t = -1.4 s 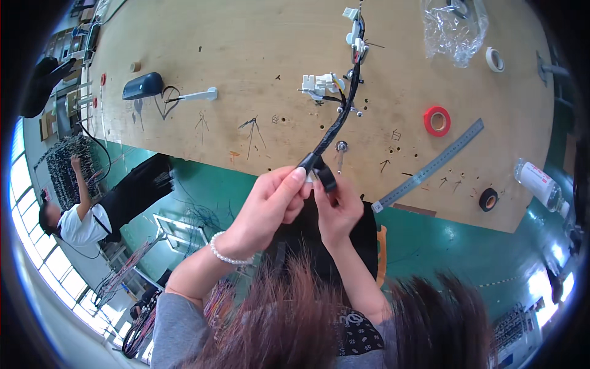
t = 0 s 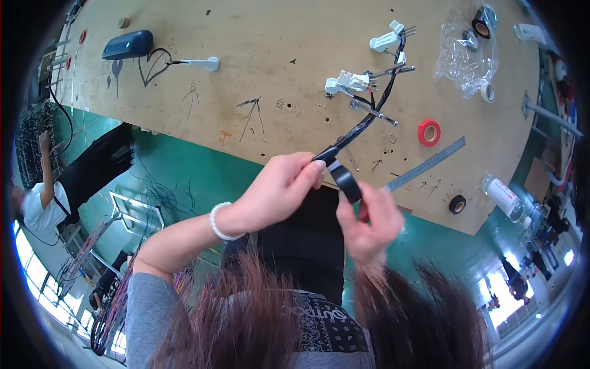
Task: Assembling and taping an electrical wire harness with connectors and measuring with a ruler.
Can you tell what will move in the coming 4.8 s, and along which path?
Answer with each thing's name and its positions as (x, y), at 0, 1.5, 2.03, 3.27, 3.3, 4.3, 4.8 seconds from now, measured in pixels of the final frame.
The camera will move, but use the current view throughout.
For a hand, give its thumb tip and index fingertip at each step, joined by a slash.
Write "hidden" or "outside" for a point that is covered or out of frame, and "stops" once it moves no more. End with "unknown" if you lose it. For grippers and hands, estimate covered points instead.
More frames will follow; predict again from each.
black-sleeved wire harness: (343, 142) (324, 156) (335, 144) (341, 139) (342, 140) (338, 158) (344, 151)
black tape roll: (346, 182) (320, 120) (336, 163) (328, 125) (329, 125) (341, 129) (351, 140)
left hand: (321, 165)/(312, 182) (327, 168)/(316, 172) (319, 159)/(310, 178) (323, 156)/(314, 179) (321, 154)/(313, 179) (332, 171)/(321, 187) (332, 170)/(329, 189)
right hand: (338, 188)/(349, 178) (322, 133)/(335, 106) (335, 172)/(344, 158) (342, 172)/(356, 149) (343, 170)/(355, 144) (384, 149)/(359, 150) (352, 158)/(335, 133)

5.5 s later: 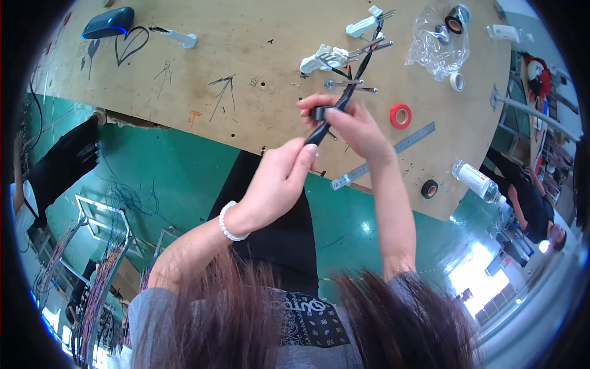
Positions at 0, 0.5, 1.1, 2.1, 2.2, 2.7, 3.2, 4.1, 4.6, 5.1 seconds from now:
black-sleeved wire harness: (319, 134) (313, 135) (318, 144) (315, 147) (317, 147) (316, 151) (322, 143) (320, 140) (325, 138) (317, 142)
black tape roll: (322, 113) (368, 169) (353, 153) stops
red tape roll: (400, 115) (400, 115) (400, 115) (324, 156) (325, 157) (332, 163) (336, 176) (337, 166) (292, 140) (320, 168)
left hand: (315, 149)/(310, 165) (311, 153)/(308, 153) (305, 167)/(299, 128) (303, 167)/(298, 132) (306, 168)/(301, 132) (308, 168)/(303, 135) (316, 159)/(318, 154) (313, 157)/(315, 173) (312, 142)/(315, 178) (309, 151)/(312, 179)
right hand: (322, 114)/(305, 108) (353, 153)/(352, 151) (369, 153)/(382, 143) (325, 165)/(313, 138) (325, 166)/(312, 137) (347, 164)/(315, 145) (336, 190)/(347, 174) (347, 174)/(348, 164) (344, 166)/(338, 153) (318, 152)/(302, 148)

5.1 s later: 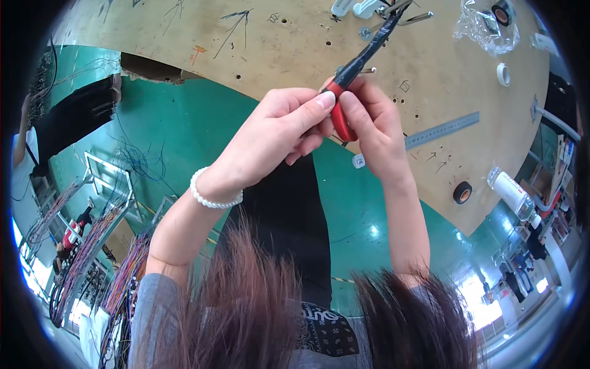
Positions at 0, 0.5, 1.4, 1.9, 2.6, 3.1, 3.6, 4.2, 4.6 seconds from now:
black-sleeved wire harness: (343, 80) (330, 98) (223, 223) (179, 186) (246, 254) (255, 247) stops
black tape roll: (385, 124) (385, 124) (320, 221) (318, 259) (337, 219) (269, 247) (258, 247) (263, 263) (244, 241)
left hand: (330, 90)/(330, 133) (329, 125)/(324, 140) (211, 255)/(219, 250) (206, 248)/(206, 239) (243, 262)/(250, 256) (251, 263)/(251, 248) (244, 257)/(246, 242) (252, 255)/(252, 249) (251, 257)/(260, 254)
right hand: (343, 96)/(321, 94) (441, 115)/(439, 107) (317, 227)/(318, 226) (315, 254)/(313, 254) (333, 223)/(329, 219) (269, 255)/(269, 250) (254, 255)/(259, 249) (260, 275)/(267, 265) (264, 257)/(265, 245)

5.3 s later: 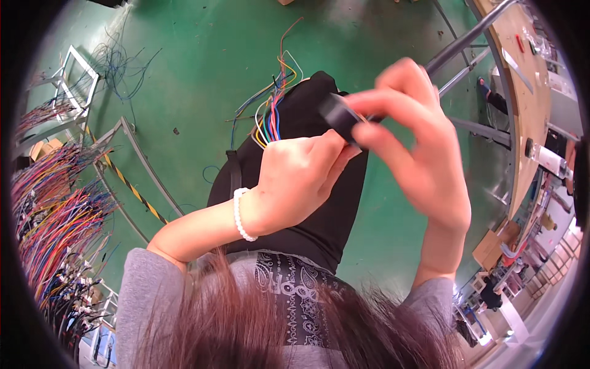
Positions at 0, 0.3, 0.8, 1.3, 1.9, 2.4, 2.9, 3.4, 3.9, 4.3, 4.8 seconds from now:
black-sleeved wire harness: (441, 58) (399, 94) (439, 72) (399, 119) (383, 113) (375, 117) (378, 123) (377, 118) (374, 116) (377, 124) (380, 123)
black tape roll: (342, 118) (337, 110) (357, 139) (357, 117) (346, 110) (344, 111) (347, 118) (344, 116) (341, 115) (347, 119) (349, 117)
left hand: (352, 154)/(335, 151) (353, 133)/(350, 162) (359, 165)/(347, 161) (351, 180)/(362, 170) (334, 179)/(333, 163) (337, 174)/(333, 164) (339, 184)/(330, 170) (329, 176)/(325, 163) (331, 179)/(324, 162) (329, 174)/(323, 162) (329, 167)/(323, 161)
right hand: (358, 138)/(364, 122) (380, 129)/(379, 119) (363, 162)/(372, 134) (386, 180)/(376, 171) (366, 172)/(356, 171) (351, 168)/(342, 157) (351, 166)/(332, 162) (357, 172)/(346, 171) (352, 169)/(340, 161) (359, 167)/(343, 157) (359, 161)/(342, 160)

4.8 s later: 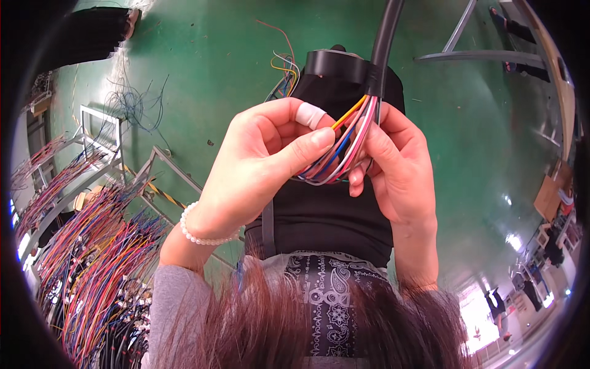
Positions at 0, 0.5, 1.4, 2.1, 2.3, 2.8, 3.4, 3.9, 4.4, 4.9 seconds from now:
black-sleeved wire harness: (379, 61) (390, 65) (391, 58) (392, 60) (409, 65) (382, 51) (351, 44) (400, 64) (397, 62) (377, 55)
black tape roll: (336, 65) (343, 71) (350, 70) (348, 73) (365, 79) (339, 59) (329, 22) (365, 68) (360, 76) (331, 68)
left hand: (331, 132)/(327, 127) (349, 151)/(337, 130) (345, 140)/(342, 117) (354, 167)/(343, 161) (324, 150)/(327, 138) (314, 160)/(314, 167) (188, 157)/(185, 155) (241, 172)/(246, 161) (376, 111)/(389, 135) (349, 109)/(361, 135)
right hand: (370, 116)/(352, 121) (366, 129)/(364, 129) (382, 136)/(366, 132) (378, 137)/(360, 133) (383, 136)/(365, 140) (394, 193)/(373, 208) (451, 185)/(433, 190) (319, 226)/(319, 233) (308, 226)/(306, 230) (358, 81)/(334, 65)

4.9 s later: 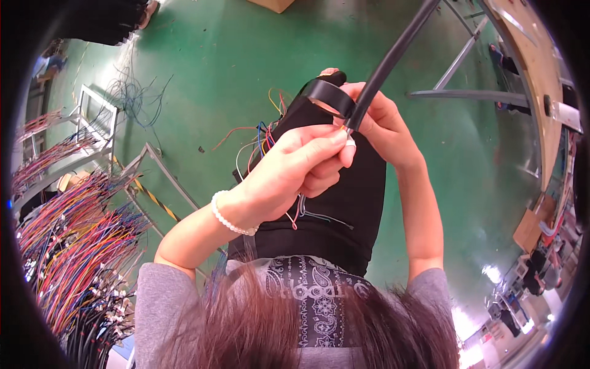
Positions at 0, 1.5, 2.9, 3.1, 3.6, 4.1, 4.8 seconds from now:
black-sleeved wire harness: (369, 92) (399, 49) (411, 47) (387, 97) (426, 41) (389, 104) (388, 117)
black tape roll: (329, 98) (326, 115) hidden (336, 114) (331, 115) (369, 169) (370, 177)
left hand: (340, 134)/(347, 156) (353, 149)/(341, 155) (360, 154)/(347, 160) (345, 125)/(350, 172) (368, 147)/(351, 165) (340, 149)/(333, 170) (337, 180)/(330, 183)
right hand: (350, 111)/(332, 96) (335, 126)/(354, 117) (332, 115)/(356, 111) (376, 113)/(367, 118) (341, 114)/(367, 112) (376, 183)/(358, 167) (378, 185)/(351, 167)

